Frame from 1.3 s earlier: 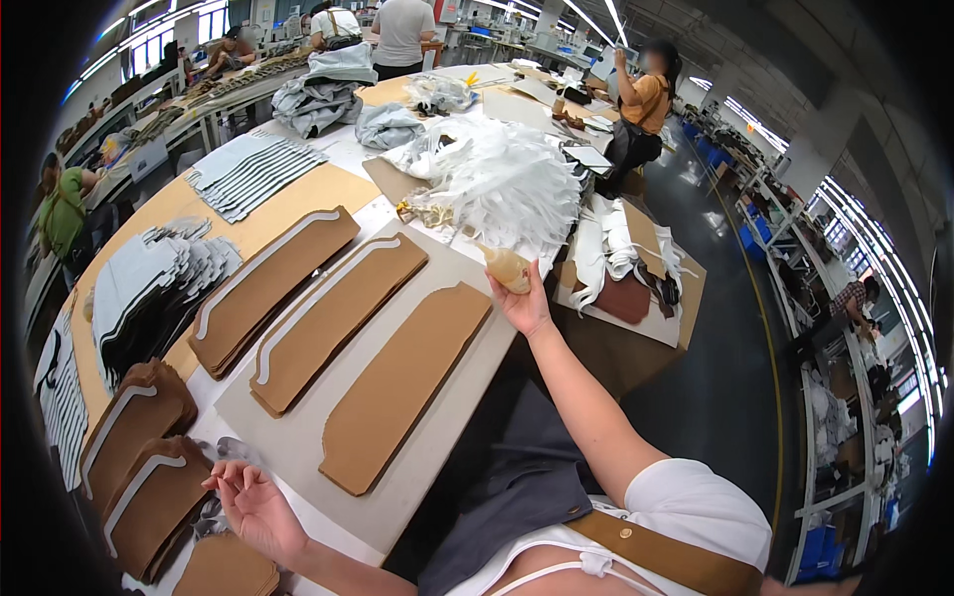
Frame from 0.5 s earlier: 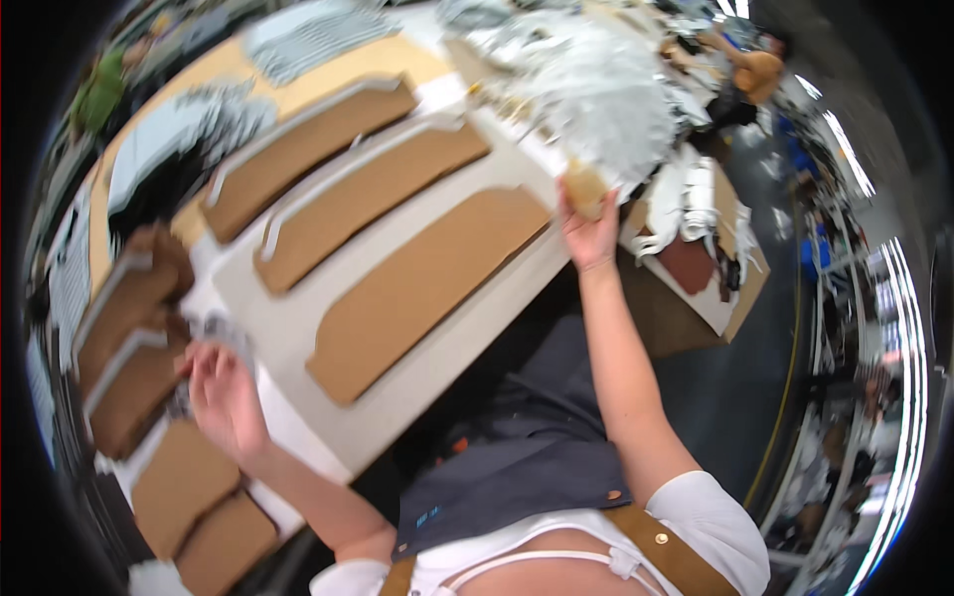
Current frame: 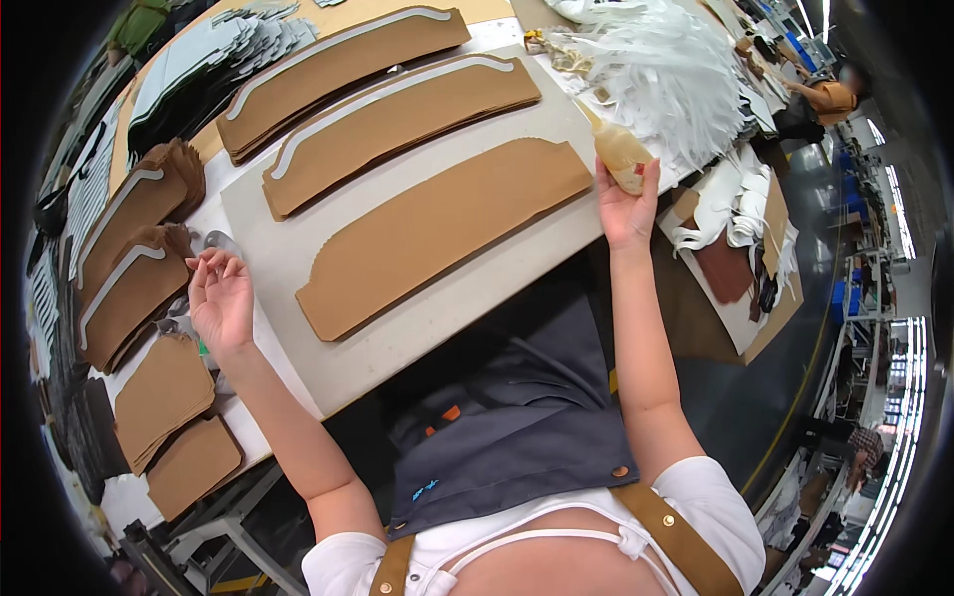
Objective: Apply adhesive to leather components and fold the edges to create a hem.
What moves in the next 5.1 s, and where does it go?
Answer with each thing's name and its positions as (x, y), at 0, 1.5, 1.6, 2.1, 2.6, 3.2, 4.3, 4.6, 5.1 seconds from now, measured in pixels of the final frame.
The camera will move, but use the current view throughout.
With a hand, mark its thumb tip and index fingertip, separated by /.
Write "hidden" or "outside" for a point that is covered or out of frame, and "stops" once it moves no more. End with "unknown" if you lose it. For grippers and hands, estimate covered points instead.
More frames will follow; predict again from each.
glue squeeze bottle: (620, 153) (606, 174) (603, 175) (617, 178) (600, 185) (581, 185) (591, 182) (573, 187) (534, 198)
left hand: (200, 265)/(192, 258) (202, 276)/(193, 269) (203, 278)/(194, 271) (203, 276)/(195, 269) (203, 277)/(193, 269) (203, 276)/(195, 267) (202, 278)/(193, 269) stops
right hand: (657, 161)/(633, 146) (608, 179)/(649, 162) (607, 178)/(642, 160) (625, 182)/(661, 168) (589, 197)/(643, 171) (578, 197)/(624, 166) (593, 186)/(635, 166) (573, 197)/(616, 168) (537, 210)/(578, 172)

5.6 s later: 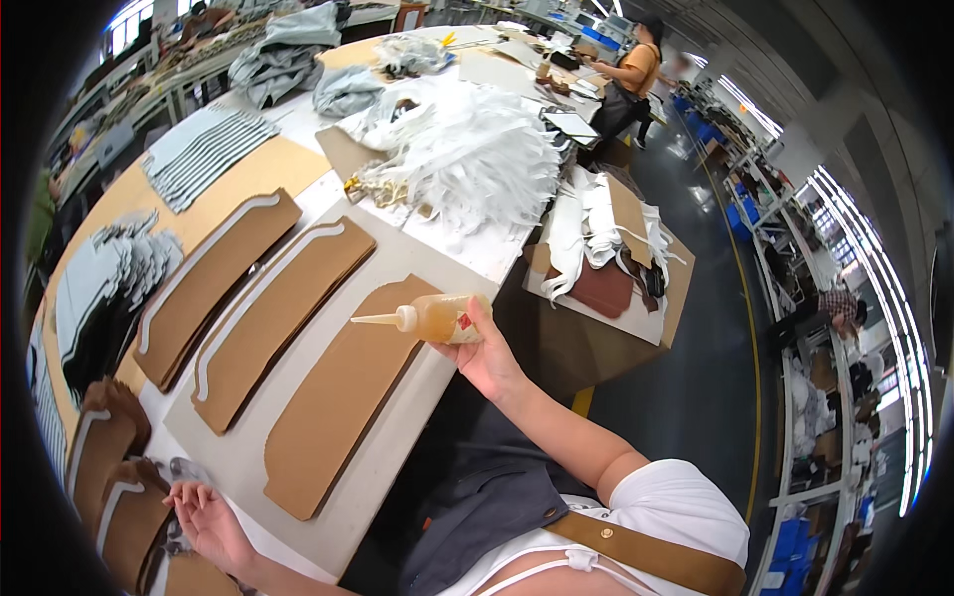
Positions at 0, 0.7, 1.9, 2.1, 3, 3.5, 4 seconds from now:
glue squeeze bottle: (443, 319) (469, 316) (439, 301) (426, 313) (373, 365) (403, 326) (403, 339)
left hand: (178, 505)/(168, 499) (170, 486)/(158, 478) (184, 512)/(170, 506) (185, 511)/(171, 504) (184, 509)/(171, 505) (185, 508)/(173, 505) (185, 500)/(173, 496)
right hand: (478, 298)/(444, 298) (509, 299)/(477, 297) (440, 301)/(462, 267) (429, 314)/(453, 274) (376, 384)/(390, 316) (420, 310)/(414, 297) (404, 343)/(425, 300)

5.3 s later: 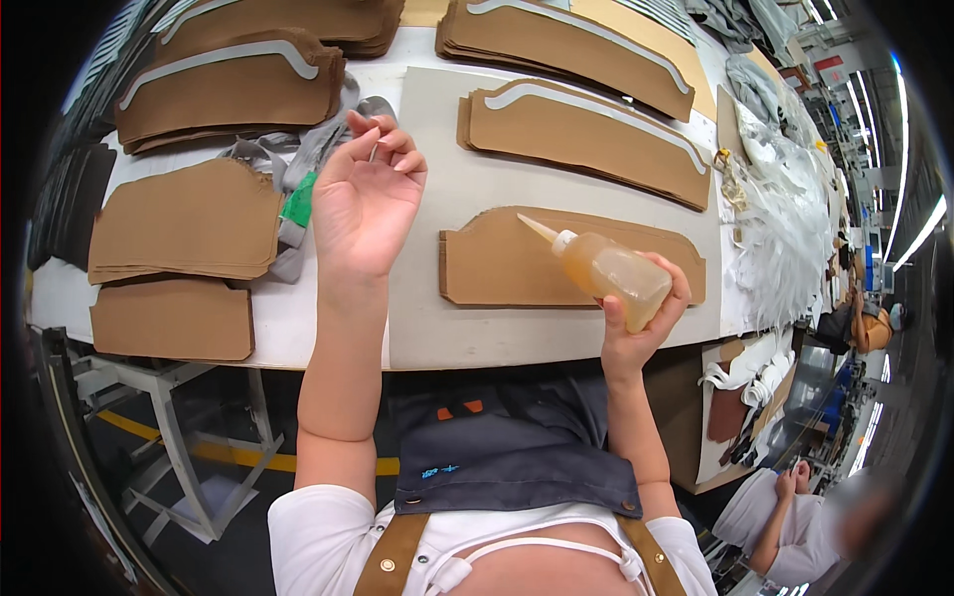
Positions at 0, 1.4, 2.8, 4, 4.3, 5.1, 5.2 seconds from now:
glue squeeze bottle: (613, 276) (683, 244) (745, 256) stops
white reinforcement strip: hidden hidden hidden (788, 382) (676, 398) (684, 355) (692, 349)
left hand: (369, 137)/(356, 117) (357, 131)/(346, 114) (619, 361)/(639, 347) (640, 381)/(662, 360) (685, 402)/(695, 368) (691, 343)/(674, 324) (687, 327)/(670, 308)
right hand: (603, 296)/(658, 257) (729, 273)/(701, 230) (753, 288)/(749, 272) (791, 399)/(781, 396) (685, 406)/(669, 407) (705, 369)/(697, 368) (717, 363)/(709, 361)

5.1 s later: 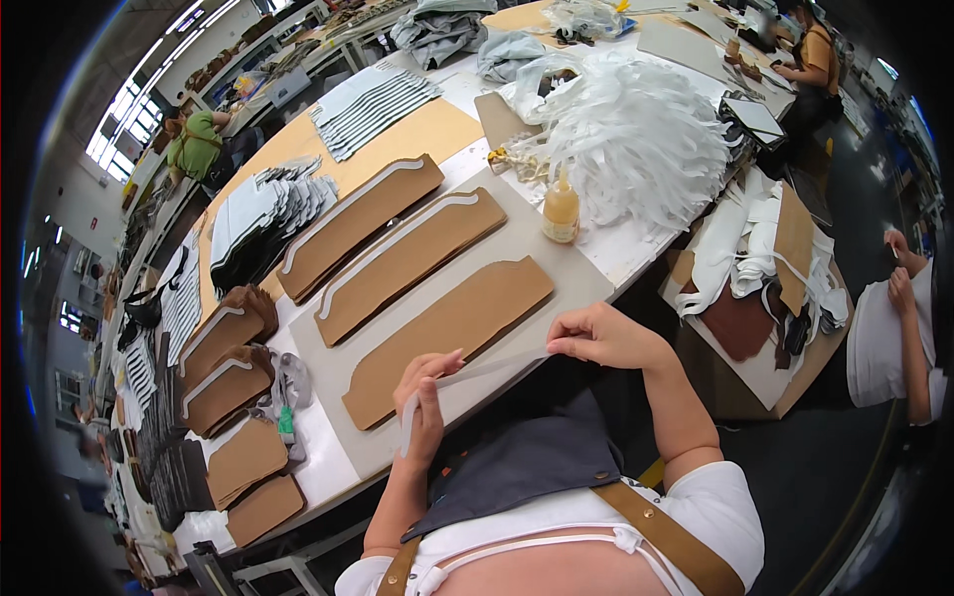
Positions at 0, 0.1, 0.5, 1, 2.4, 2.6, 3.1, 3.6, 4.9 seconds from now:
white reinforcement strip: (489, 368) (488, 360) (526, 316) (548, 348) (427, 322) (428, 323) (435, 315) (442, 310) (428, 319)
left hand: (428, 374)/(459, 356) (407, 370)/(439, 352) (445, 330)/(462, 310) (511, 364)/(503, 368) (403, 339)/(390, 345) (403, 339)/(390, 346) (410, 340)/(432, 319) (406, 350)/(430, 322) (500, 299)/(499, 272)
right hand: (553, 352)/(556, 353) (558, 338)/(561, 339) (598, 307)/(600, 311) (580, 332)/(587, 335) (454, 299)/(462, 292) (453, 300)/(462, 293) (461, 291)/(462, 275) (500, 268)/(491, 251) (537, 277)/(532, 253)

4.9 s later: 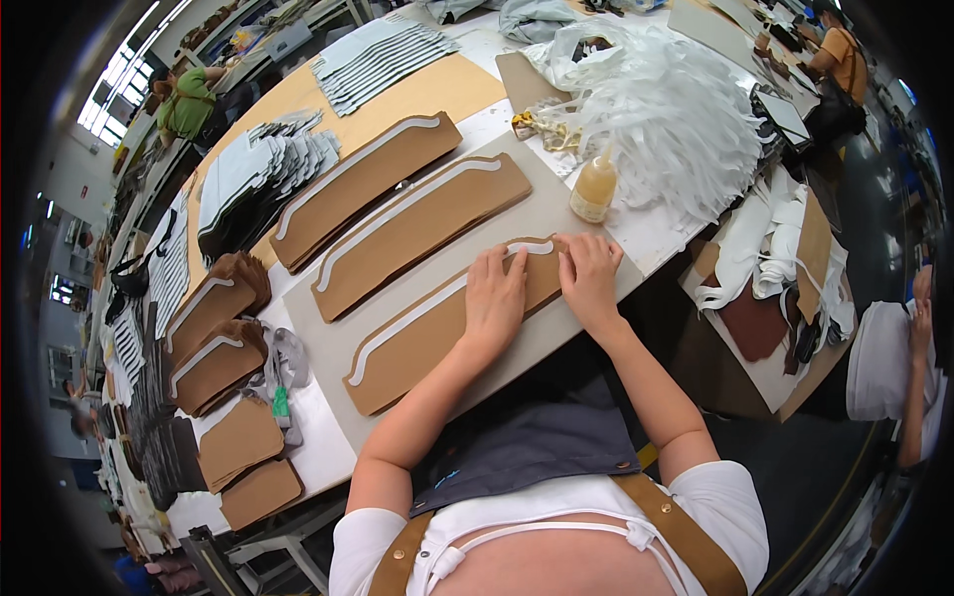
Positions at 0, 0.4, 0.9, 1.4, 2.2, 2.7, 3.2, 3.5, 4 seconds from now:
left hand: (520, 278)/(521, 248) (532, 281)/(531, 250) (545, 287)/(539, 250) (410, 353)/(390, 331) (362, 390)/(352, 374) (373, 399)/(356, 379) stops
right hand: (562, 257)/(560, 232) (563, 264)/(555, 249) (562, 266)/(555, 246) (562, 265)/(557, 244) (420, 357)/(399, 333) (404, 377)/(382, 349) (402, 382)/(377, 355) (398, 387)/(373, 362) (394, 386)/(368, 364)

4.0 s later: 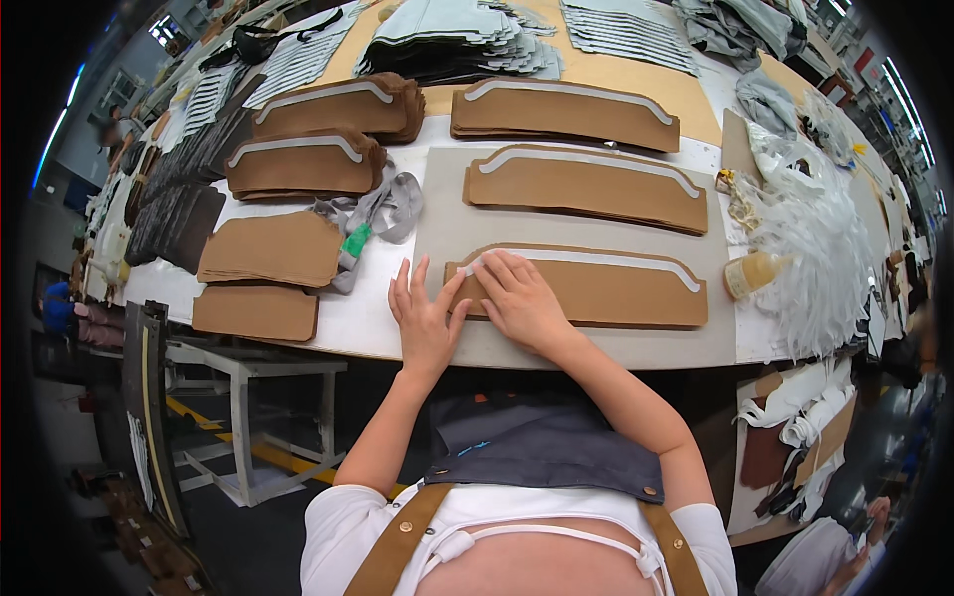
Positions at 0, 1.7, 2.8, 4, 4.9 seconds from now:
long brown leather panel: (578, 289) (598, 290) (615, 177) (599, 182) (626, 199)
white reinforcement strip: (581, 256) (633, 267) (639, 153) (614, 158) (615, 165)
left hand: (467, 301)/(461, 273) (540, 321)/(557, 280) (491, 170)/(528, 154) (483, 203)/(466, 167) (456, 183)/(455, 164)
right hand: (486, 302)/(479, 265) (659, 321)/(670, 302) (711, 212)/(704, 201) (695, 195)/(700, 203) (694, 276)/(680, 259)

